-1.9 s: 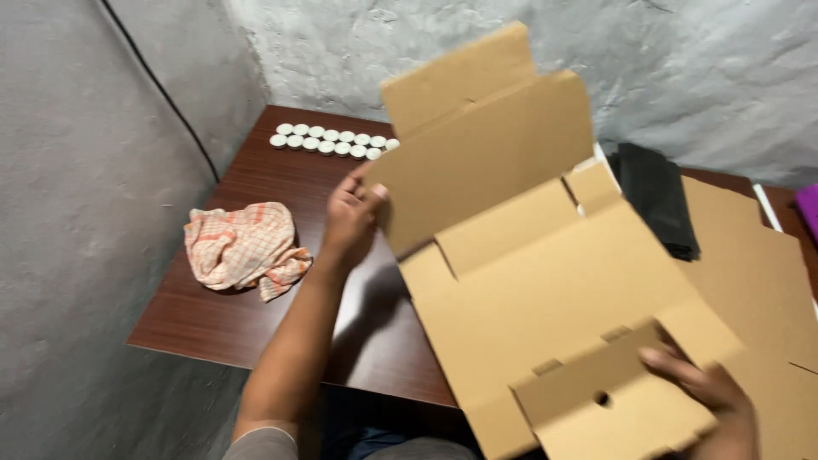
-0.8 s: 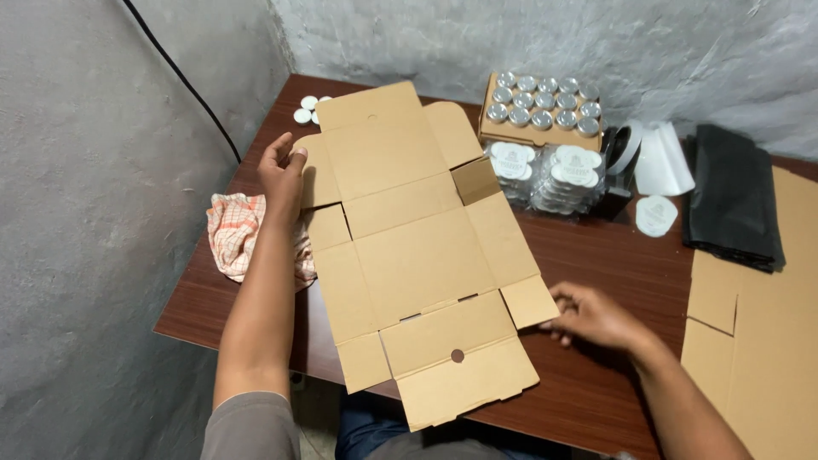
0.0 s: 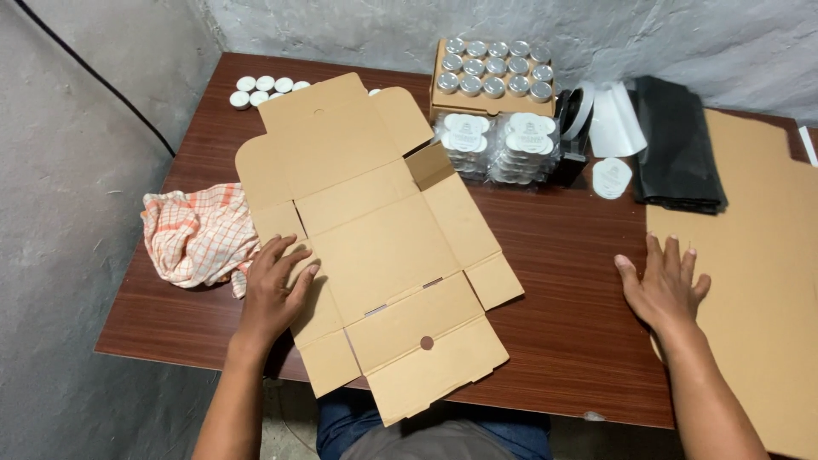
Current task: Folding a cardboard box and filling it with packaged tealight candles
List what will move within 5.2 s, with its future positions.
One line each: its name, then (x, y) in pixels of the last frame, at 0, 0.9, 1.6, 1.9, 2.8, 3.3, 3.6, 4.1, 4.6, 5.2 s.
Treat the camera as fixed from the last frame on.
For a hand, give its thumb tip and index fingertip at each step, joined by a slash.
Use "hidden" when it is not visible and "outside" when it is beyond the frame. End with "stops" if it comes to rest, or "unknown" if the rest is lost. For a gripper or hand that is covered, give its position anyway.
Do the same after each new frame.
left hand: (313, 269)/(308, 252) (382, 426)/(370, 357) (359, 359)/(364, 335) (354, 351)/(365, 331) (366, 359)/(357, 335) (362, 384)/(347, 344) (372, 405)/(350, 346) (367, 359)/(346, 335) (320, 387)/(327, 354) (336, 339)/(323, 325)
right hand: (623, 254)/(652, 236) (523, 286)/(495, 273) (509, 252)/(489, 251) (509, 253)/(489, 251) (510, 256)/(490, 248) (514, 264)/(495, 253) (515, 266)/(495, 256) (514, 266)/(495, 261) (516, 259)/(494, 256) (491, 262)/(479, 259)

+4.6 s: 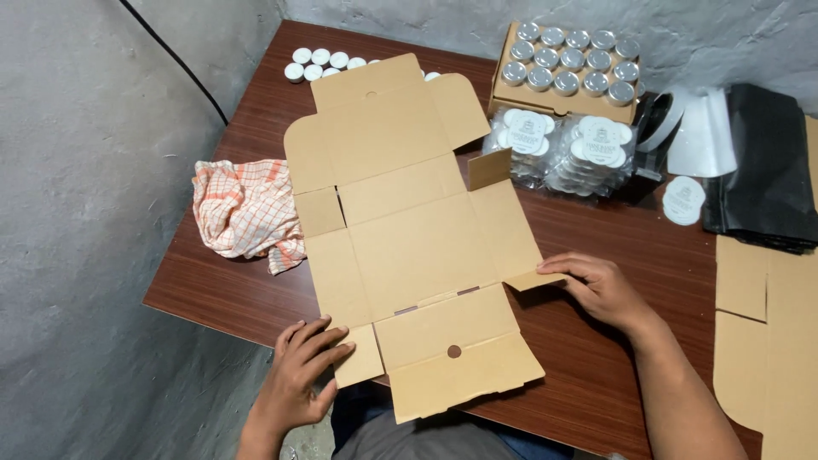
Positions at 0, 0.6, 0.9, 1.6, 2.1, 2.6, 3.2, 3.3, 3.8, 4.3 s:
left hand: (343, 379)/(354, 348) (364, 334)/(353, 319) (389, 327)/(381, 309) (390, 322)/(392, 311) (384, 319)/(395, 306) (377, 353)/(401, 314) (399, 390)/(397, 321) (396, 381)/(396, 320) (388, 357)/(391, 317) (382, 343)/(371, 322)
right hand: (563, 278)/(540, 271) (536, 279)/(524, 273) (507, 291)/(498, 275) (490, 292)/(481, 270) (499, 284)/(489, 266) (500, 290)/(482, 273) (523, 285)/(481, 272) (528, 288)/(480, 272) (532, 310)/(485, 266) (511, 307)/(511, 235)

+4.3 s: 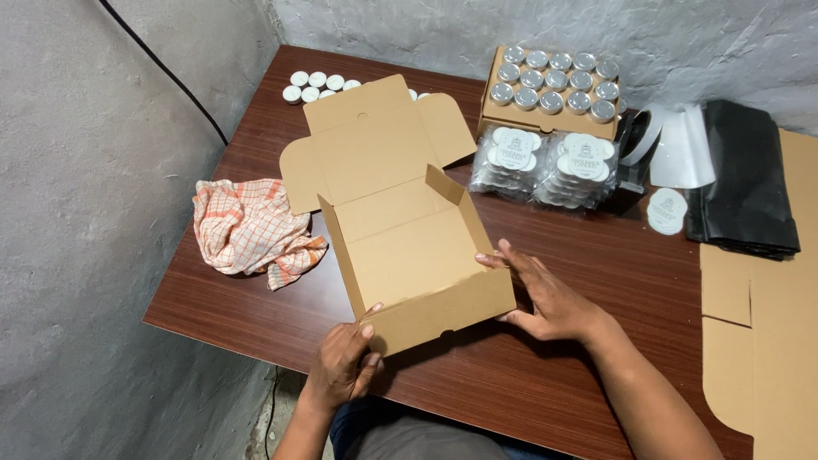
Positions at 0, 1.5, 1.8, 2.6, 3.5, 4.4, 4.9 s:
left hand: (378, 354)/(367, 332) (386, 342)/(383, 318) (388, 340)/(385, 314) (392, 327)/(384, 336) (316, 235)/(316, 224) (316, 194)/(295, 177) (375, 311)/(364, 281)
right hand: (503, 316)/(501, 246) (496, 303)/(477, 273) (493, 304)/(474, 277) (497, 297)/(476, 302) (477, 317)/(467, 285) (474, 268)/(473, 243) (476, 317)/(478, 292)

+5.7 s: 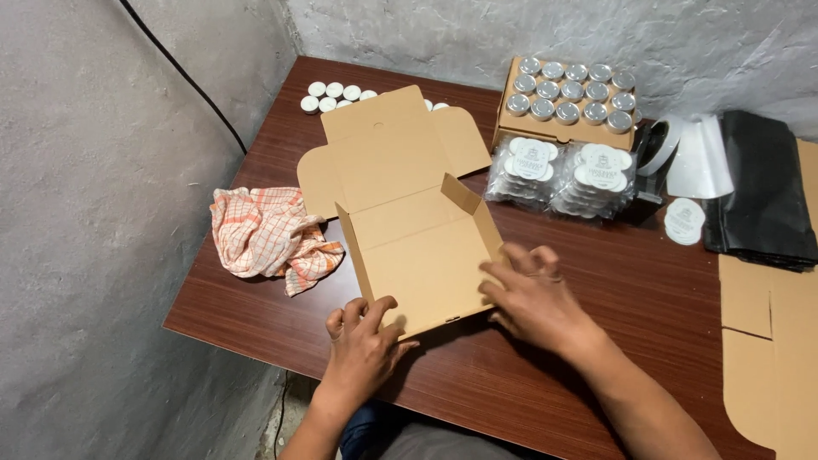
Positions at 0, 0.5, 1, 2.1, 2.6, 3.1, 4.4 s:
left hand: (410, 347)/(402, 326) (403, 336)/(408, 333) (377, 256)/(343, 225) (326, 235)/(363, 248) (310, 187)/(307, 182) (324, 190)/(303, 177) (362, 164)/(347, 151)
right hand: (499, 308)/(486, 298) (492, 317)/(484, 313) (470, 217)/(475, 179) (447, 200)/(462, 206) (459, 180)/(466, 164) (452, 150)/(473, 131) (430, 161)/(424, 139)

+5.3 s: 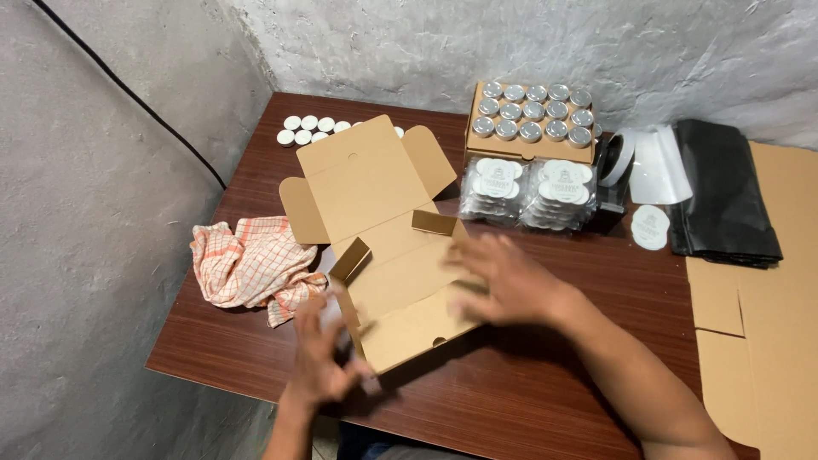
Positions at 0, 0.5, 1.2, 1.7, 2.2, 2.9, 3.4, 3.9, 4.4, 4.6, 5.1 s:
left hand: (372, 366)/(359, 305) (388, 376)/(384, 370) (380, 371)/(382, 371) (380, 382)/(383, 369) (378, 381)/(378, 369) (397, 370)/(393, 351) (395, 375)/(386, 361) (390, 377)/(377, 357) stops
right hand: (454, 302)/(439, 263) (482, 329)/(470, 333) (473, 341)/(450, 331) (437, 355)/(410, 355) (432, 356)/(421, 354) (452, 345)/(436, 331) (527, 224)/(525, 226) (578, 187)/(586, 162) (566, 197)/(573, 153) (567, 199)/(573, 157) (569, 183)/(574, 175)

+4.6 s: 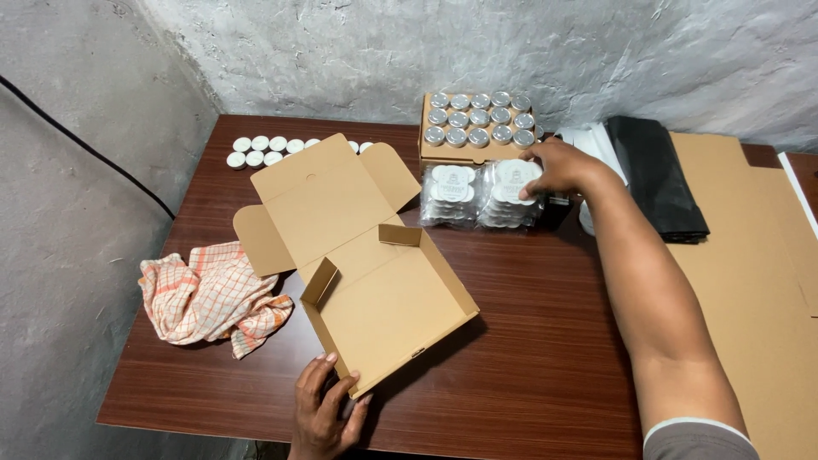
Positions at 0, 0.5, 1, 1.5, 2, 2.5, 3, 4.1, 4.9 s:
clear pack of white tealights: (515, 181) (517, 186) (443, 219) (380, 306) (376, 331) (377, 345) (377, 350) (369, 348) (365, 346)
right hand: (523, 199)/(523, 159) (523, 184)/(526, 176) (455, 217)/(451, 208) (380, 301)/(379, 292) (376, 325)/(370, 316) (375, 337)/(370, 327) (376, 345)/(369, 325) (382, 327)/(372, 309) (512, 196)/(513, 171)

